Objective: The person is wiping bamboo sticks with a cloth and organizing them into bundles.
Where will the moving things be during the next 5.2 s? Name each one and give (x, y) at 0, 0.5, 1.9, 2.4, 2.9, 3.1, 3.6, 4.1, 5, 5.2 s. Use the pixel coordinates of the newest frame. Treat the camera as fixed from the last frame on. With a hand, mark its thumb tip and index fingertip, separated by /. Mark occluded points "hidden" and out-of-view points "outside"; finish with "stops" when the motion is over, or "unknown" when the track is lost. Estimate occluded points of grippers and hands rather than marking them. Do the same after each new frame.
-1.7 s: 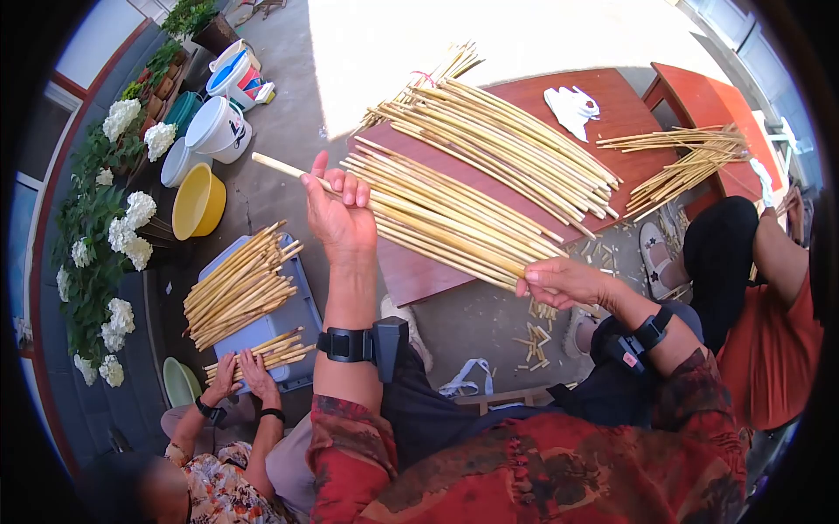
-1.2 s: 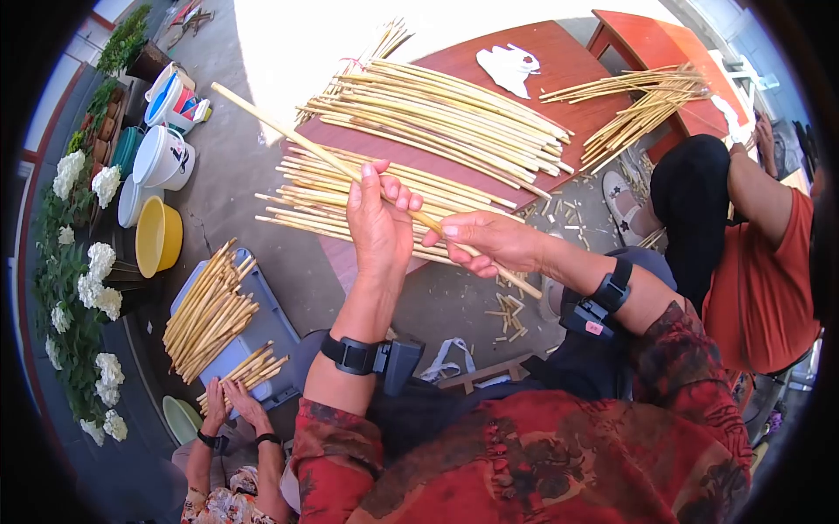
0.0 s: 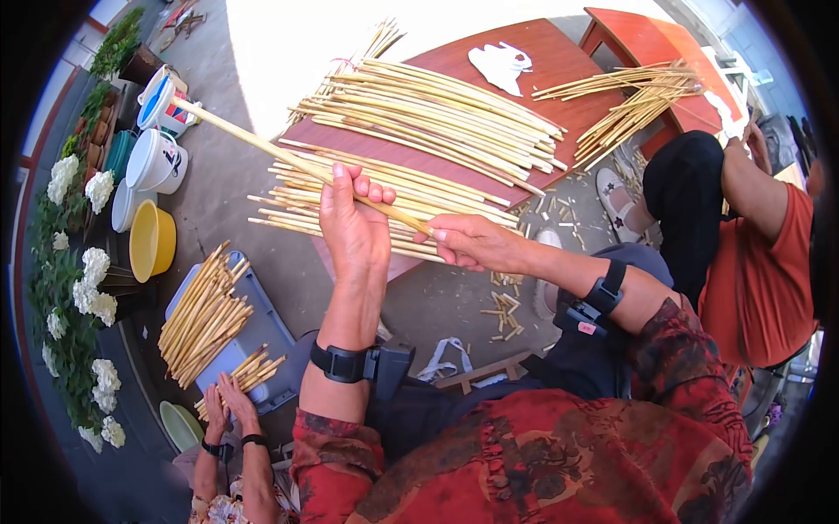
pale yellow bamboo stick: (319, 172) (316, 179) (309, 185) (338, 208) (352, 215) (349, 213) (334, 180) (344, 197) (352, 184) (353, 188)
left hand: (334, 167)/(353, 173) (319, 173)/(346, 170) (332, 175)/(346, 171) (238, 196)/(251, 183) (216, 213)/(228, 197) (224, 206)/(239, 191) (375, 183)/(385, 169) (290, 184)/(302, 169) (392, 196)/(395, 177) (307, 180)/(315, 163)
right hand: (437, 231)/(420, 245) (441, 246)/(422, 256) (457, 249)/(449, 255) (478, 233)/(471, 236) (482, 224)/(474, 222) (473, 224)/(468, 222) (463, 216)/(454, 237) (479, 218)/(473, 229) (471, 225)/(467, 218) (476, 231)/(470, 221)

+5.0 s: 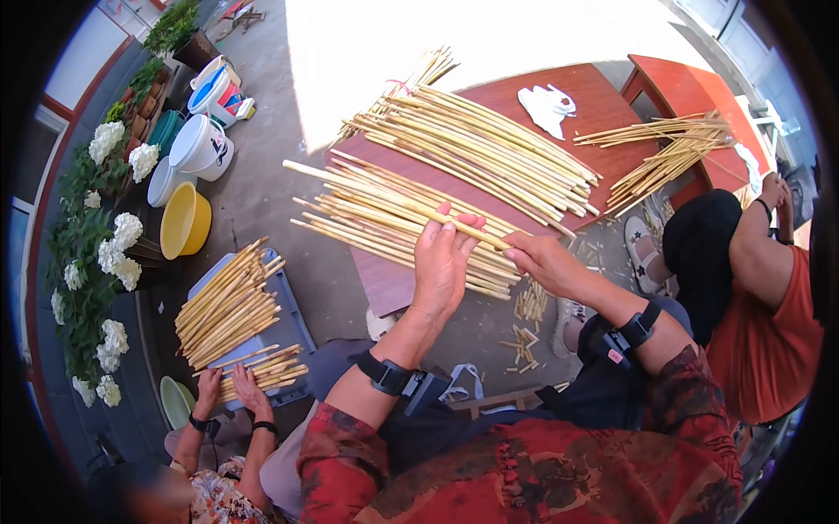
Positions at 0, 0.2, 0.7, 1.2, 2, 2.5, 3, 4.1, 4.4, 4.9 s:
pale yellow bamboo stick: (404, 202) (405, 205) (390, 187) (374, 174) (399, 231) (449, 102) (363, 204) hidden hidden hidden
left hand: (440, 218)/(443, 201) (363, 191)/(371, 177) (467, 211)/(480, 200) (389, 167)/(403, 161) (398, 229)/(401, 225) (312, 195)/(309, 189) (368, 191)/(386, 187) (283, 202)/(290, 188) (293, 197)/(302, 184) (298, 191)/(306, 178)
right hand: (507, 254)/(503, 248) (511, 260)/(507, 251) (502, 257)/(499, 253) (509, 291)/(505, 279) (540, 248)/(533, 233) (564, 201)/(563, 197) (479, 259)/(473, 245) (496, 249)/(501, 243) (505, 244)/(503, 239) (521, 261)/(522, 254)

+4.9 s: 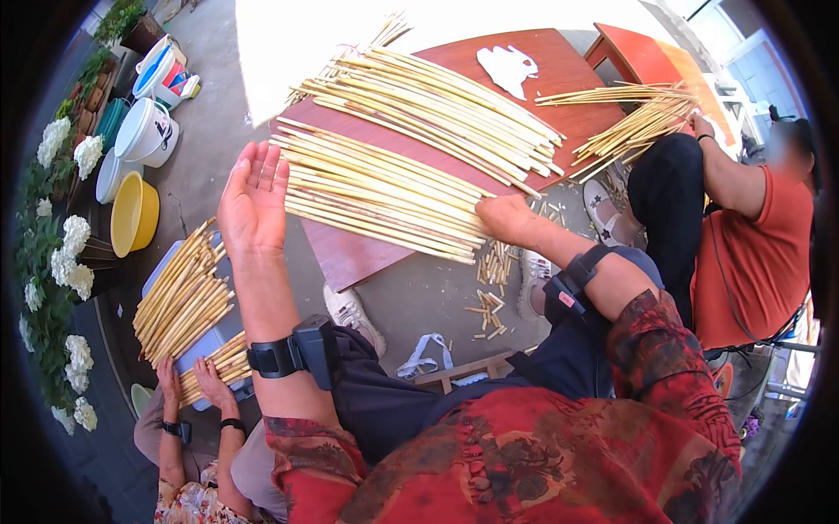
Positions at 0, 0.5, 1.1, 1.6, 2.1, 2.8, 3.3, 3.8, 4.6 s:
brownish bamboo stick: hidden hidden hidden hidden hidden (309, 150) (307, 178) (339, 179) (329, 189)
left hand: (242, 160)/(251, 146) (226, 171)/(235, 156) (242, 155)/(252, 140) (249, 152)/(257, 137) (264, 143)/(273, 130) (312, 138)/(332, 133) (209, 150)/(231, 138) (221, 159)/(241, 145) (237, 157)/(244, 137)
right hand: (485, 225)/(486, 217) (468, 217)/(469, 210) (470, 164)/(470, 162) (459, 152)/(458, 147) (461, 141)/(465, 137) (415, 223)/(413, 225) (465, 236)/(467, 231) (496, 205)/(494, 192) (473, 250)/(465, 259)

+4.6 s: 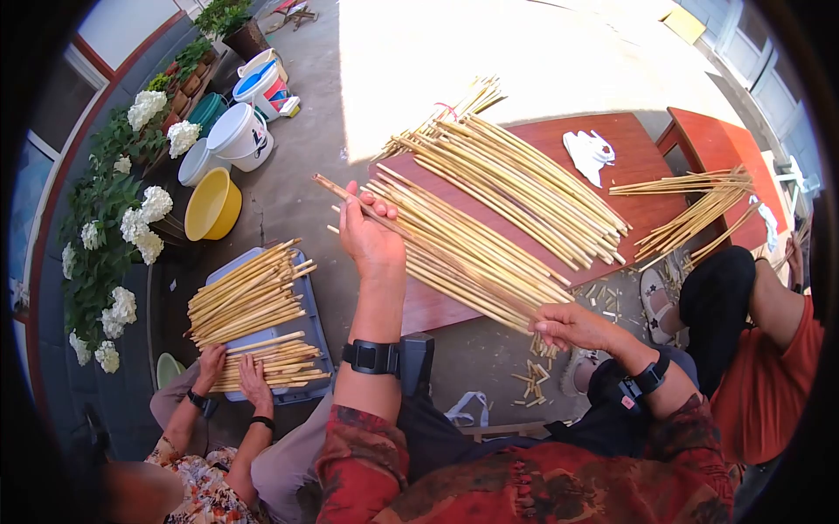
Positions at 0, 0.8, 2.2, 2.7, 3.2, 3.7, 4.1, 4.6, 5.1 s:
brownish bamboo stick: (430, 249) (443, 231) (450, 222) (434, 244) (435, 239) (443, 232) (431, 246) (424, 263) (423, 246)
left hand: (352, 198)/(359, 182) (386, 203)/(398, 186) (452, 234)/(465, 218) (390, 215)/(399, 199) (367, 206)/(377, 192) (451, 237)/(460, 226) (341, 208)/(347, 194) (324, 211)/(333, 193) (364, 218)/(372, 201)
right hand: (538, 323)/(529, 330) (540, 312)/(533, 292) (538, 305)/(522, 293) (531, 322)/(520, 302) (541, 316)/(534, 290) (543, 304)/(534, 278) (552, 309)/(536, 286) (533, 331)/(524, 309) (536, 315)/(529, 291)

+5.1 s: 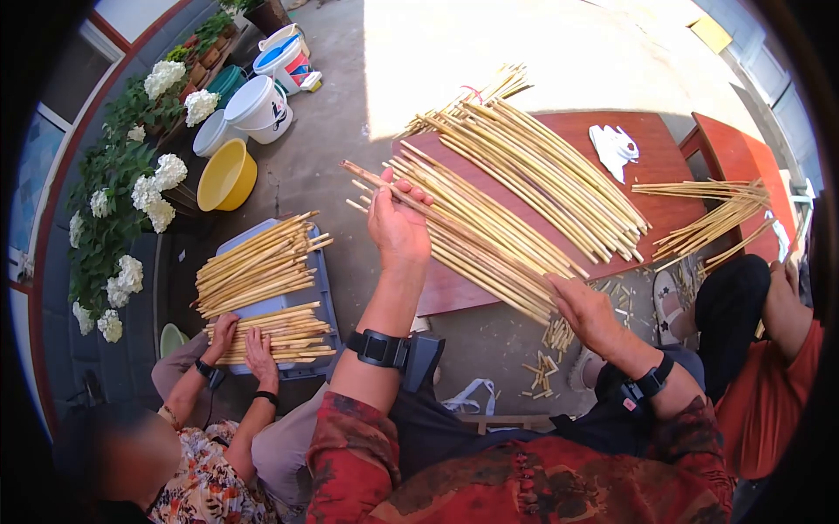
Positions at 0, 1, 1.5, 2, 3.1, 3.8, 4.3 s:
brownish bamboo stick: (450, 224) (456, 222) (451, 224) (452, 225) (468, 217) (469, 217) (481, 211)
left hand: (390, 191)/(399, 174) (416, 198)/(427, 182) (403, 197)/(415, 180) (404, 198)/(414, 183) (464, 220)/(478, 206) (441, 200)/(453, 188) (498, 230)/(511, 218)

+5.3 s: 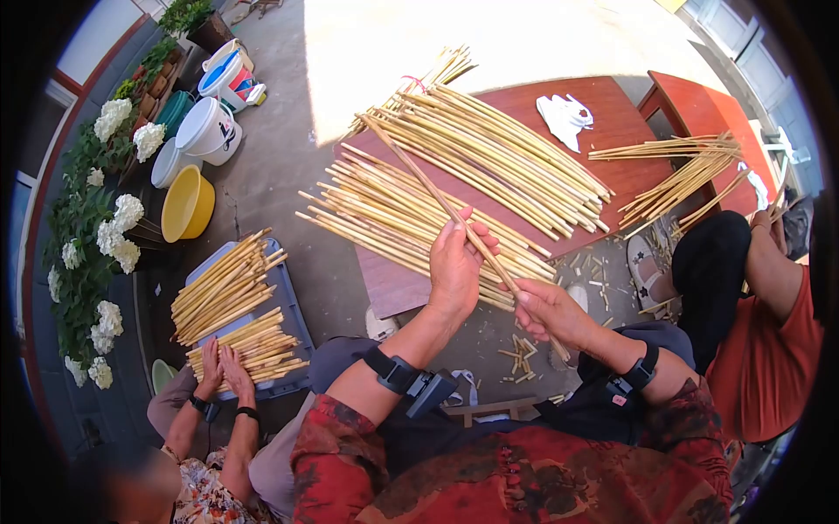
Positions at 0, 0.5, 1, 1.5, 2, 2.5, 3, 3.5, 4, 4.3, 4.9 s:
brownish bamboo stick: (465, 231) (432, 224) (428, 227) (427, 225) (425, 227) (418, 234) (411, 234) (412, 234) (420, 232) (419, 252) (419, 230)
left hand: (461, 224)/(473, 212) (384, 187)/(397, 174) (375, 190)/(389, 174) (361, 185)/(374, 170) (349, 184)/(361, 169) (326, 185)/(337, 170) (320, 190)/(331, 173) (316, 191)/(331, 173) (308, 185)/(330, 172) (273, 194)/(291, 181) (325, 185)/(329, 179)
right hand: (520, 298)/(500, 288) (519, 312)/(509, 288) (522, 319)/(511, 297) (527, 314)/(520, 286) (527, 314)/(520, 286) (530, 314)/(523, 287) (529, 309)/(520, 282) (534, 301)/(525, 274) (532, 300)/(522, 274) (533, 306)/(523, 286) (505, 257)/(500, 245)

